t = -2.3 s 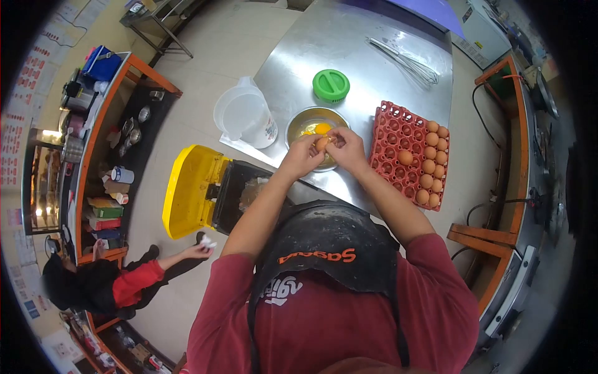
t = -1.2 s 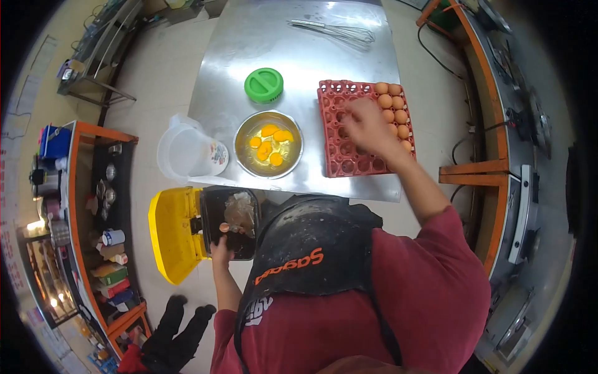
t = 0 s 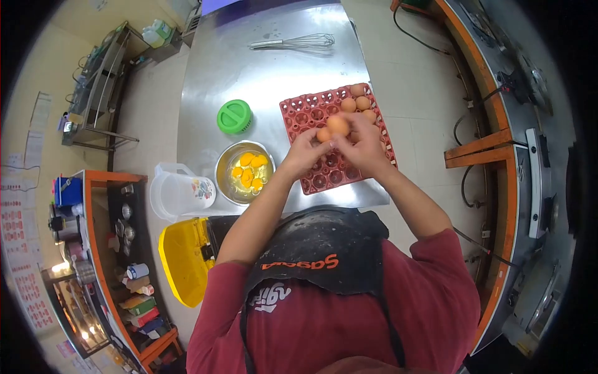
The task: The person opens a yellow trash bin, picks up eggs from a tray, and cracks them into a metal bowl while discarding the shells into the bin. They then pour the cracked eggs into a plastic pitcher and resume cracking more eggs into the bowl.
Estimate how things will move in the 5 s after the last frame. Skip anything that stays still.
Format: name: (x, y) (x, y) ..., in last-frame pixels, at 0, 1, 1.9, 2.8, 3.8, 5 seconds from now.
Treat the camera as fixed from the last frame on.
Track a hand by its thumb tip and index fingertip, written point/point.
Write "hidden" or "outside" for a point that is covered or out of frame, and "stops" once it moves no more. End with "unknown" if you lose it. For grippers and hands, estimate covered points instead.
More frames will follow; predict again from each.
brown egg: (323, 135) (317, 140) (240, 192) (229, 179) hidden hidden
brown egg: (337, 125) (343, 137) (343, 138) (343, 138) hidden (323, 148)
brown egg: (368, 168) (368, 168) (368, 168) (368, 168) (368, 168) (340, 137)
left hand: (336, 145)/(332, 136) (325, 147)/(317, 136) (239, 197)/(237, 185) (240, 184)/(230, 169) (276, 213)/(272, 207) (332, 156)/(327, 139)
right hand: (340, 132)/(344, 114) (338, 134)/(349, 132) (241, 202)/(238, 190) (237, 183)/(221, 164) (340, 142)/(332, 134) (337, 152)/(343, 132)

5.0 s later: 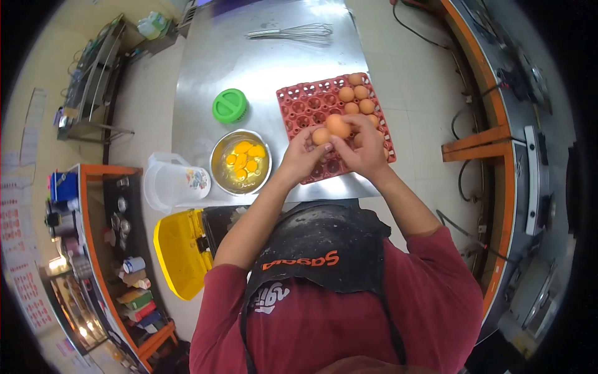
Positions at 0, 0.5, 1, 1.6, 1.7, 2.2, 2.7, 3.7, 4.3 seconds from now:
brown egg: (320, 137) (301, 140) (238, 156) (241, 161) (241, 159) (227, 172) hidden hidden hidden
brown egg: (337, 125) (339, 131) (337, 129) (337, 129) (337, 129) (337, 129) (337, 129) (340, 130) (315, 136)
brown egg: (362, 140) (362, 140) (362, 140) (362, 140) (362, 140) (362, 140) (362, 140) (371, 128) (342, 122)
left hand: (329, 144)/(324, 127) (304, 152)/(297, 132) (239, 173)/(224, 150) (234, 175)/(227, 162) (235, 172)/(226, 159) (224, 183)/(213, 171) (237, 248)/(233, 253) (348, 143)/(341, 126) (326, 148)/(319, 131)
right hand: (334, 140)/(341, 120) (337, 138)/(337, 121) (238, 167)/(233, 152) (233, 175)/(230, 160) (235, 171)/(231, 158) (233, 179)/(215, 161) (369, 125)/(371, 120) (366, 133)/(370, 117) (336, 134)/(343, 113)

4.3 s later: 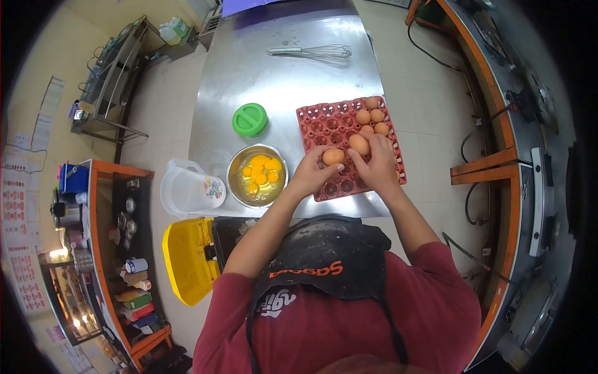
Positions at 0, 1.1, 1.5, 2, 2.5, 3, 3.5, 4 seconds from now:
brown egg: (333, 156) (250, 175) (239, 174) (219, 245) hidden hidden hidden hidden
brown egg: (359, 144) (356, 150) (356, 150) (356, 150) (356, 150) (359, 150) (352, 143) (327, 148)
brown egg: (370, 146) (370, 146) (370, 146) (370, 146) (376, 150) (383, 155) (372, 134) (370, 146)
left hand: (342, 168)/(337, 151) (253, 181)/(247, 169) (240, 177)/(232, 161) (221, 250)/(215, 240) (269, 219)/(267, 211) (357, 159)/(353, 142) (362, 153)/(361, 142) (334, 158)/(331, 140)
right hand: (353, 155)/(360, 136) (250, 180)/(250, 165) (246, 176)/(242, 160) (304, 181)/(298, 160) (373, 147)/(367, 138) (389, 152)/(381, 152) (368, 142)/(382, 123) (364, 151)/(372, 139)

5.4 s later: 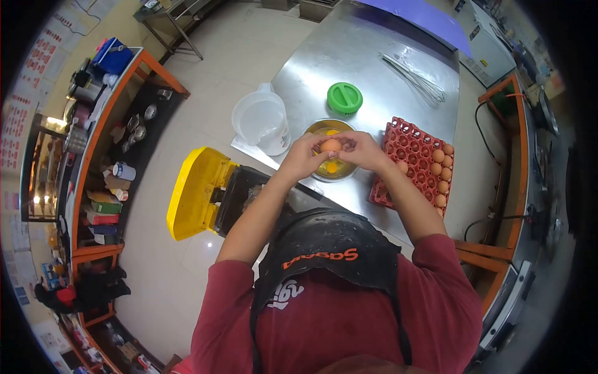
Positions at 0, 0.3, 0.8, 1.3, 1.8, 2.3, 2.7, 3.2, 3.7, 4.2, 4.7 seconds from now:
brown egg: (331, 146) (330, 148) (325, 141) (240, 211) hidden hidden hidden hidden hidden hidden hidden
brown egg: (436, 168) (436, 168) (436, 168) (436, 168) (438, 169) (443, 179) (426, 169) (425, 161) (339, 143) (335, 139) (263, 190)
left hand: (331, 156)/(328, 140) (328, 156)/(329, 140) (327, 151)/(324, 133) (231, 213)/(221, 218) (364, 190)/(360, 174) (407, 179)/(405, 161) (416, 180)/(414, 170) (406, 167)/(402, 143) (339, 151)/(336, 135) (332, 148)/(333, 131) (263, 196)/(264, 184)
right hand: (337, 153)/(333, 139) (335, 155)/(332, 139) (332, 161)/(325, 126) (405, 170)/(403, 159) (440, 173)/(443, 161) (444, 179)/(441, 176) (423, 175)/(435, 163) (436, 154)/(427, 154) (346, 153)/(343, 135) (346, 148)/(339, 127) (341, 188)/(331, 169)

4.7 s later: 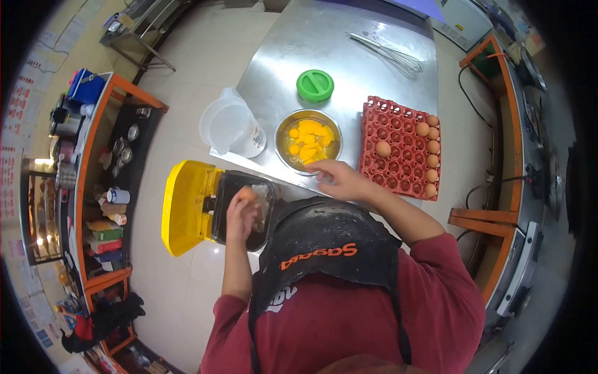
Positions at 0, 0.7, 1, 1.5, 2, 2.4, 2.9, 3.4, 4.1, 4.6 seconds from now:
brown egg: (422, 129) (421, 129) (423, 147) (424, 144) (421, 144) (351, 135) (313, 143) (317, 133) (259, 186) hidden
left hand: (246, 200)/(246, 188) (374, 166)/(372, 144) (380, 156)/(384, 138) (403, 158)/(402, 151) (397, 148)/(390, 130) (349, 144)/(347, 129) (314, 152)/(312, 137) (311, 143)/(311, 123) (258, 188)/(260, 178) (305, 197)/(293, 191)
right hand: (320, 182)/(306, 163) (425, 133)/(424, 124) (427, 145)/(426, 142) (413, 150)/(428, 140) (433, 134)/(418, 137) (354, 143)/(352, 130) (317, 152)/(311, 135) (324, 143)/(314, 123) (331, 141)/(326, 135) (431, 121)/(437, 114)

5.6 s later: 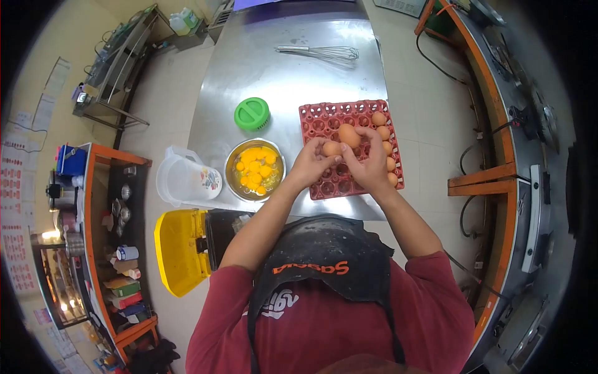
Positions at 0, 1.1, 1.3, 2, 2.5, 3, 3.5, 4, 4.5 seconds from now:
brown egg: (332, 148) (261, 159) (249, 168) (257, 175) (255, 177) (258, 180) (262, 175) (259, 173) (248, 176)
brown egg: (349, 136) (334, 137) stops
left hand: (338, 156)/(331, 142) (269, 173)/(256, 150) (250, 179)/(243, 161) (257, 182)/(255, 173) (256, 184)/(255, 174) (261, 188)/(258, 177) (265, 184)/(260, 177) (256, 180)/(253, 171) (247, 184)/(237, 173)
right hand: (342, 149)/(354, 131) (267, 165)/(263, 150) (257, 173)/(251, 159) (258, 181)/(254, 168) (260, 184)/(253, 170) (263, 184)/(260, 174) (261, 180)/(262, 170) (262, 174)/(259, 163) (253, 180)/(252, 170)

